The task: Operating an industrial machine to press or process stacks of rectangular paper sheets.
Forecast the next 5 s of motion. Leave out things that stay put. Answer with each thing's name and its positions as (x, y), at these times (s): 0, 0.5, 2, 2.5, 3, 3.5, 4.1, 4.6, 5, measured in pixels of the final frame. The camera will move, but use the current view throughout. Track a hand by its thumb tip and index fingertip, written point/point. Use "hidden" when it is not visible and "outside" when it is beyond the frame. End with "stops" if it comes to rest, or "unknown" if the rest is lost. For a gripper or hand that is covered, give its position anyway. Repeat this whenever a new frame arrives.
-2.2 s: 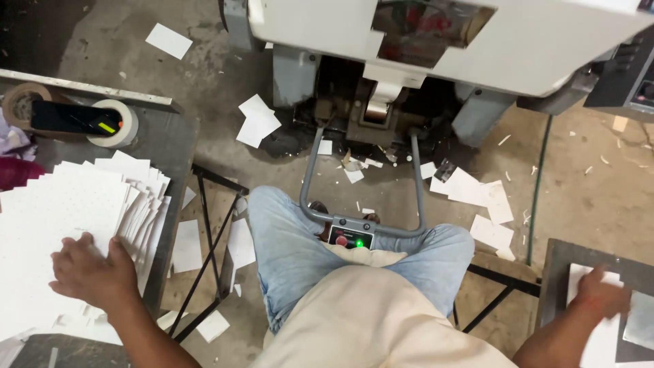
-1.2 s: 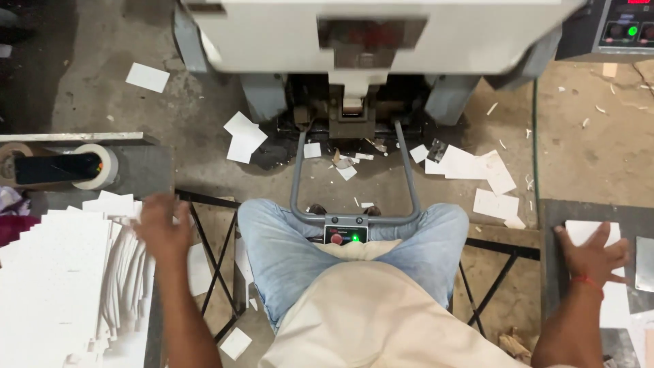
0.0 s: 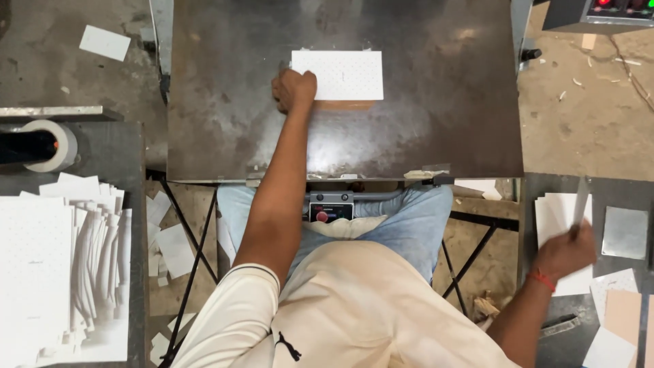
white paper sheet: (337, 76) (312, 67) (41, 272) stops
white paper sheet: (581, 204) (459, 69) (429, 90) (442, 92) (356, 130) (350, 61) (328, 66) (326, 69) (334, 66)
left hand: (309, 77)/(292, 74) (275, 86)/(263, 82) (364, 135)/(370, 128) (407, 121)/(403, 105) (355, 122)/(360, 121) (370, 196)/(372, 193) (336, 213)/(336, 192) (338, 215)/(336, 194) (321, 207)/(320, 191)
right hand: (573, 227)/(568, 221) (423, 109)/(457, 90) (437, 122)/(439, 125) (450, 111)/(455, 126) (380, 159)/(394, 126) (373, 86)/(361, 65) (338, 96)/(330, 78) (336, 94)/(332, 83) (330, 80)/(333, 75)

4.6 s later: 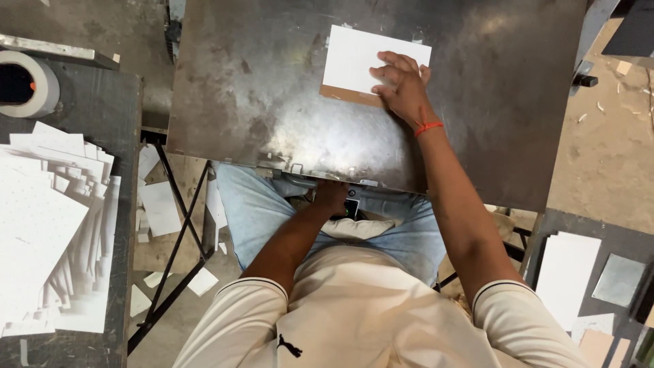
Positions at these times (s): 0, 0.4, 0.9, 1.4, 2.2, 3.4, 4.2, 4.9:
white paper sheet: (376, 64) (386, 61) hidden hidden hidden (159, 109) outside outside
white paper sheet: (568, 282) (568, 282) (568, 282) (568, 282) (580, 290) (504, 138) (389, 74) (386, 75)
left hand: (342, 212)/(344, 188) (332, 210)/(332, 191) (92, 232)/outside (251, 174)/(245, 159) (330, 189)/(331, 184) (114, 163)/(108, 162) (47, 275)/(39, 273) (62, 271)/(44, 276)
right hand: (374, 90)/(371, 75) (372, 73)/(376, 66) (463, 198)/(462, 189) (538, 254)/(561, 266) (556, 268)/(562, 274) (483, 155)/(487, 134) (371, 96)/(364, 86) (369, 89)/(389, 76)

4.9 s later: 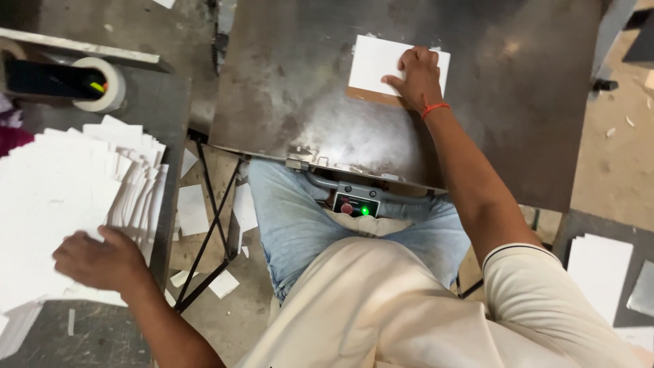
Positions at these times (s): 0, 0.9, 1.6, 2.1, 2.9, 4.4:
white paper sheet: (399, 67) hidden hidden outside (371, 62) (43, 227)
white paper sheet: (599, 281) (599, 281) (615, 311) (611, 304) (579, 169) (409, 64)
left hand: (104, 239)/(89, 242) (291, 166)/(289, 159) (328, 175)/(330, 175) (378, 70)/(380, 73) (325, 74)/(318, 72) (107, 181)/(106, 178)
right hand: (383, 83)/(402, 70) (565, 260)/(603, 285) (565, 294)/(571, 297) (565, 309)/(572, 310) (552, 184)/(550, 184) (397, 87)/(404, 80)

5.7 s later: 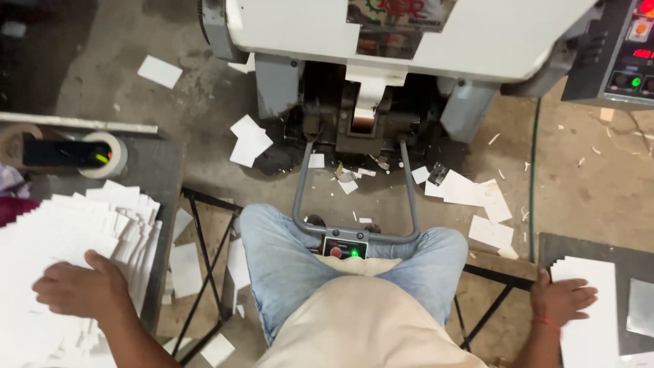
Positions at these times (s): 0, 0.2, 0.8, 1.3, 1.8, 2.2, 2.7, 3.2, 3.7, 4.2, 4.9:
white paper sheet: hidden hidden hidden (378, 87) (351, 107) (98, 207) (66, 264) (67, 269) stops
white paper sheet: (590, 312) (590, 312) (590, 312) (599, 305) (576, 230) (388, 116) (367, 107) (367, 102) (371, 108) (385, 20) hidden
left hand: (94, 266)/(64, 277) (104, 264)/(80, 282) (291, 214)/(289, 200) (337, 87)/(338, 88) (313, 114)/(307, 114) (85, 252)/(56, 252) (94, 293)/(74, 290) (105, 291)/(90, 287) (113, 287)/(96, 291) (148, 230)/(138, 229) (254, 201)/(254, 200)
right hand: (550, 272)/(591, 287) (555, 274)/(582, 285) (561, 281)/(587, 290) (571, 304)/(578, 299) (567, 235)/(564, 220) (391, 137)/(379, 127) (368, 127)/(361, 121) (372, 119)/(372, 113) (354, 119)/(373, 111) (471, 208)/(466, 198) (553, 264)/(580, 277)

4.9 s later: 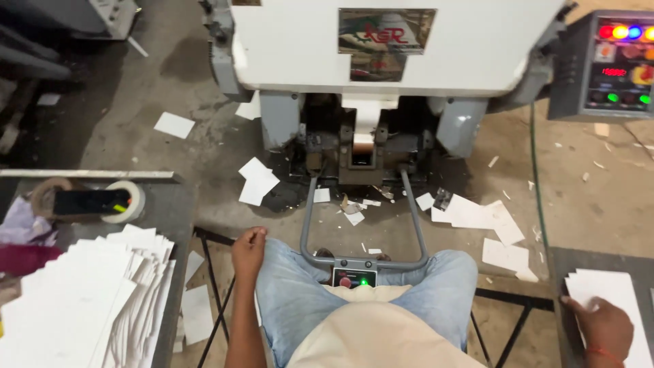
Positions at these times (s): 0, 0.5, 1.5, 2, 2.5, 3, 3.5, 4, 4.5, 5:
white paper sheet: hidden hidden (373, 142) (130, 238) (82, 293) stops
white paper sheet: (608, 317) (622, 340) (606, 237) (388, 153) (374, 143) (373, 138) (379, 145) (379, 50) stops
left hand: (261, 232)/(261, 231) (270, 229)/(274, 228) (342, 141)/(337, 144) (113, 272)/(86, 268) (119, 302)/(100, 302) (113, 277)/(104, 270) (121, 271)/(109, 265) (129, 282)/(108, 281) (129, 285)/(105, 288) (131, 285)/(108, 292)
right hand: (568, 300)/(598, 314) (591, 334)/(602, 353) (606, 275)/(598, 267) (393, 175)/(378, 164) (371, 162)/(364, 157) (373, 154)/(370, 152) (372, 159)/(374, 158) (550, 207)/(554, 203) (568, 308)/(593, 323) (572, 310)/(596, 308)

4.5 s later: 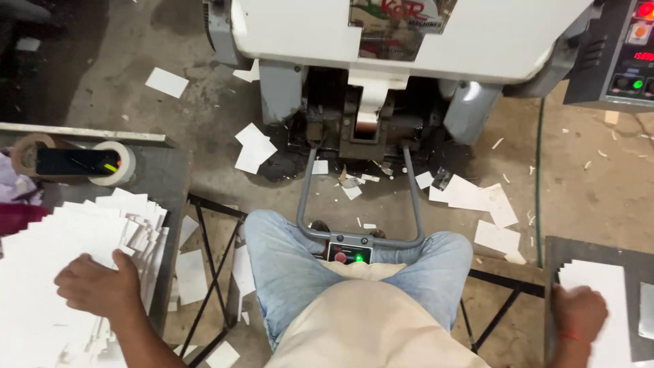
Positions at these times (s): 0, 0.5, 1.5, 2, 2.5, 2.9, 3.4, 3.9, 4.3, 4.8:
white paper sheet: (379, 15) (379, 15) (379, 15) (370, 116) (317, 126) (77, 248) (101, 260) stops
white paper sheet: (598, 312) (598, 312) (598, 312) (598, 312) (598, 312) (598, 312) (598, 312) (589, 284) (423, 135) (370, 110)
left hand: (118, 264)/(93, 268) (121, 264)/(96, 272) (327, 126)/(326, 129) (337, 120)/(329, 122) (280, 155)/(278, 154) (65, 303)/(34, 319) (139, 255)/(127, 249) (382, 237)/(384, 231) (368, 248)/(366, 226) (368, 250)/(367, 225)
right hand: (555, 284)/(578, 298) (559, 286)/(582, 285) (568, 264)/(577, 255) (581, 274)/(615, 281) (564, 291)/(590, 292) (564, 286)/(586, 294) (558, 287)/(580, 300) (592, 294)/(596, 282) (432, 163)/(426, 148) (372, 138)/(366, 128)

